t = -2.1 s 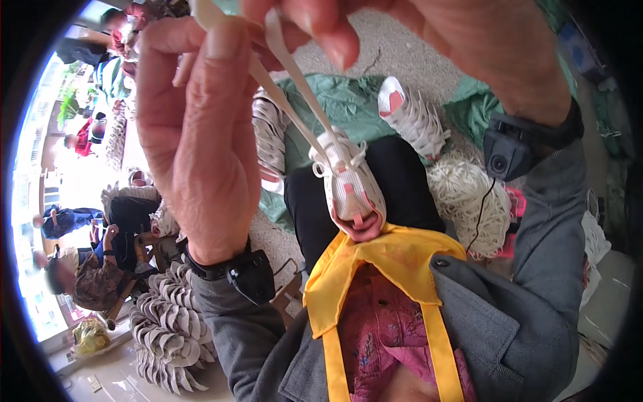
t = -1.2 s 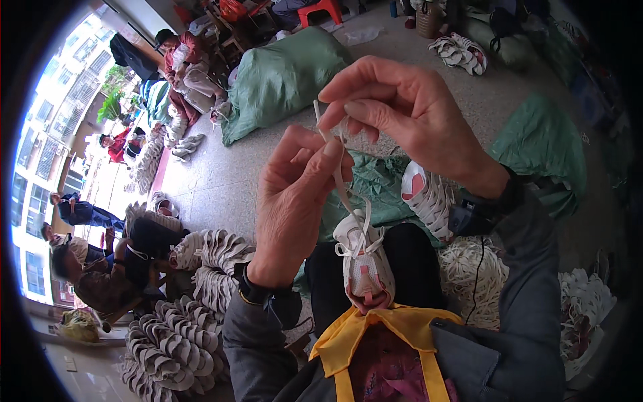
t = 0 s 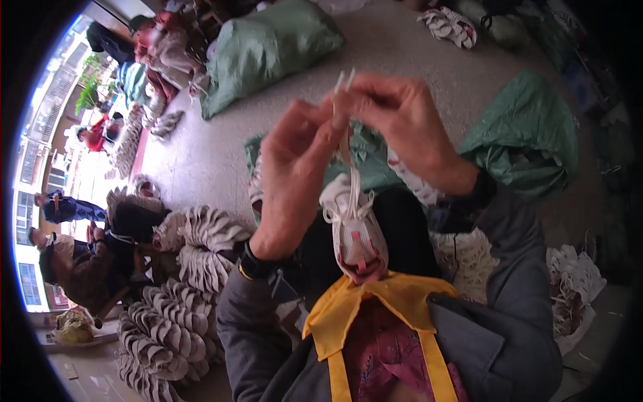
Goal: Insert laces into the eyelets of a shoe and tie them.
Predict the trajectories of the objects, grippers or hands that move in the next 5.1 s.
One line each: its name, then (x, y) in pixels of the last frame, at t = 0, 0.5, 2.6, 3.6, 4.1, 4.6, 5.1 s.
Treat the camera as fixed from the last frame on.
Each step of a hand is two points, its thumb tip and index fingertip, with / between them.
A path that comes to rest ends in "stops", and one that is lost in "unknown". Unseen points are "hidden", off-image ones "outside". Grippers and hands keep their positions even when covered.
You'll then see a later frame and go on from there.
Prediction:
white shoelace: (351, 171) (351, 186) (376, 214) (359, 223) stops
left hand: (337, 121)/(338, 127) (356, 227)/(343, 203) (318, 243)/(305, 238) (341, 217)/(338, 214) (337, 219)/(335, 215) (343, 218)/(341, 214) (341, 218)/(340, 217)
right hand: (335, 101)/(326, 106) (415, 46)/(392, 65) unknown

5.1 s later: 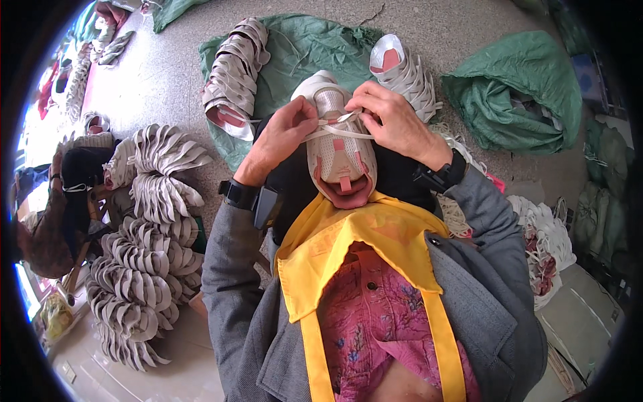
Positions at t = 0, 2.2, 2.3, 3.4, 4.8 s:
white shoelace: (339, 128) (336, 127) (336, 127) (342, 126) (317, 131)
left hand: (317, 121)/(315, 120) (321, 121)/(313, 124) (322, 122)/(313, 124) (323, 133)/(310, 124) (292, 134)/(283, 135)
right hand: (360, 113)/(355, 107) (359, 111)/(360, 103) (359, 111)/(361, 103) (366, 141)/(373, 134) (339, 129)/(337, 124)

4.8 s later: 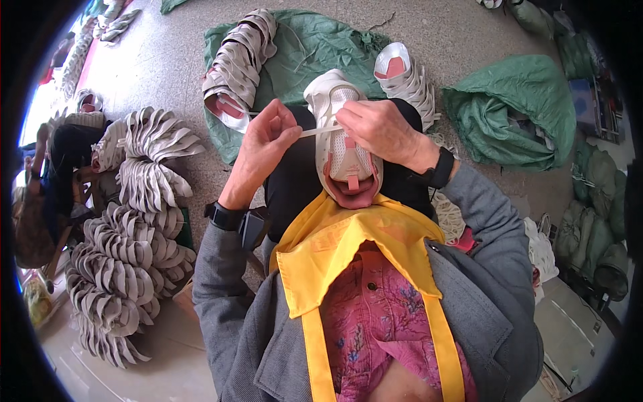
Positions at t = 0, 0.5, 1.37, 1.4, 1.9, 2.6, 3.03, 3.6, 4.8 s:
white shoelace: (327, 129) (341, 131) (343, 127) stops
left hand: (302, 129)/(292, 128) (300, 147)/(290, 145) (231, 150)/(224, 148) (226, 152)/(219, 149) (130, 176)/(128, 179) (99, 199)/(99, 202) (88, 166)/(89, 169) (293, 174)/(287, 176) (307, 132)/(303, 135)
right hand: (347, 129)/(347, 123) (377, 146)/(376, 140) (448, 152)/(449, 147) (453, 152)/(454, 147) (506, 159)/(506, 155) (525, 161)/(526, 157) (526, 152)/(523, 151) (390, 153)/(384, 150) (365, 129)/(368, 122)

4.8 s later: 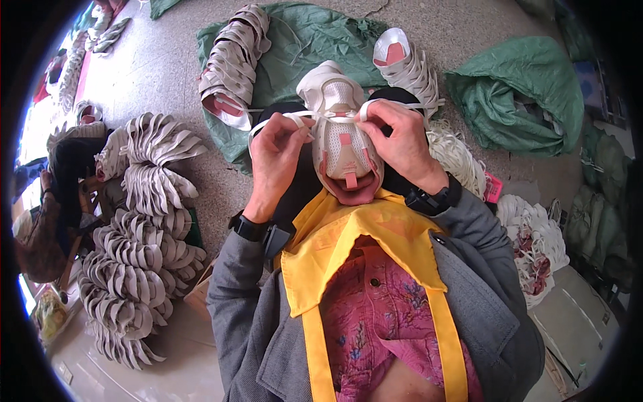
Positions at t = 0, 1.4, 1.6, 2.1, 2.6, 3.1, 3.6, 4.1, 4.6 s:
left hand: (303, 128)/(299, 132) (318, 125)/(309, 127) (318, 124)/(310, 128) (334, 138)/(312, 128) (349, 133)/(319, 123) (348, 136)/(325, 118) (288, 159)/(272, 157) (303, 147)/(287, 134) (329, 147)/(316, 132)
right hand: (364, 121)/(366, 114) (366, 119)/(375, 118) (363, 122)/(374, 121) (368, 138)/(372, 120) (371, 136)/(374, 127) (372, 133)/(375, 129) (427, 170)/(425, 168) (428, 191)/(423, 182) (420, 194)/(417, 187)

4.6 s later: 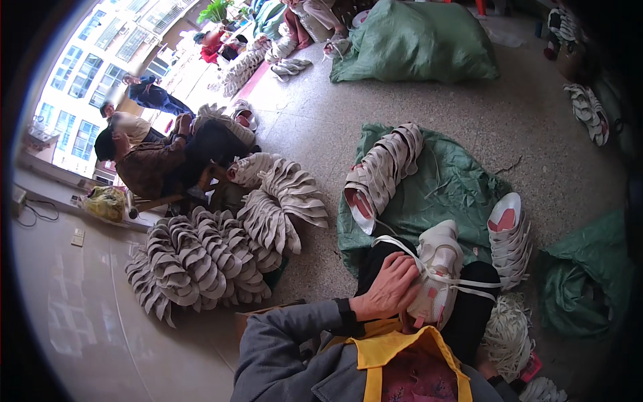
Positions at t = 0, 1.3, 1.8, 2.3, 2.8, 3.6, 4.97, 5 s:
white shoelace: (438, 278) (438, 278) (438, 278) (438, 278) (443, 275) (439, 270) (430, 267) (430, 267)
left hand: (419, 290)/(417, 274) (423, 279)/(422, 262) (423, 272)/(422, 258) (421, 272)/(419, 262) (424, 277)/(420, 269) (428, 278)/(422, 270) (424, 270)/(425, 262) (424, 269)/(425, 261)
right hand: (466, 352)/(467, 345) (464, 347)/(465, 341) (465, 341)/(468, 338) (501, 304)/(503, 296) (447, 298)/(458, 285) (454, 283)/(455, 279) (432, 271)/(435, 268) (432, 270)/(436, 267)

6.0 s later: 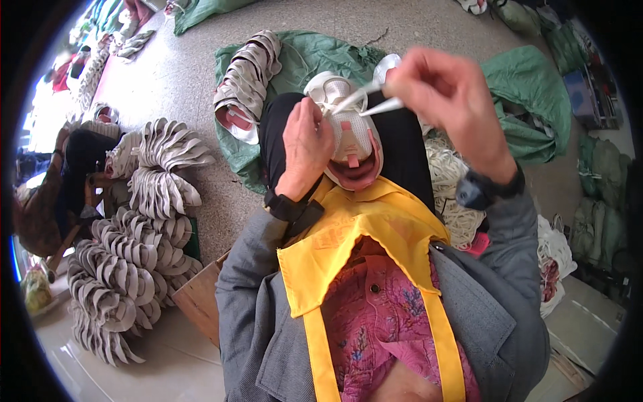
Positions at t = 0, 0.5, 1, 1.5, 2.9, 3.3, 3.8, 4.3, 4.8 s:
white shoelace: (350, 103) (352, 87) (356, 113) (342, 116) stops
left hand: (322, 120)/(316, 116) (343, 113)/(342, 111) (184, 110)/(189, 122) (212, 132)/(203, 132) (324, 125)/(317, 125) (328, 124)/(318, 123) (298, 137)/(288, 134) (299, 135)/(290, 135) (271, 141)/(261, 138)
right hand: (396, 84)/(396, 91) (366, 46)/(360, 58) (477, 95)/(478, 109) (502, 128)/(494, 128) (360, 107)/(361, 102) (353, 116)/(351, 108) (364, 126)/(368, 119) (381, 118)/(380, 111) (415, 123)/(413, 119)

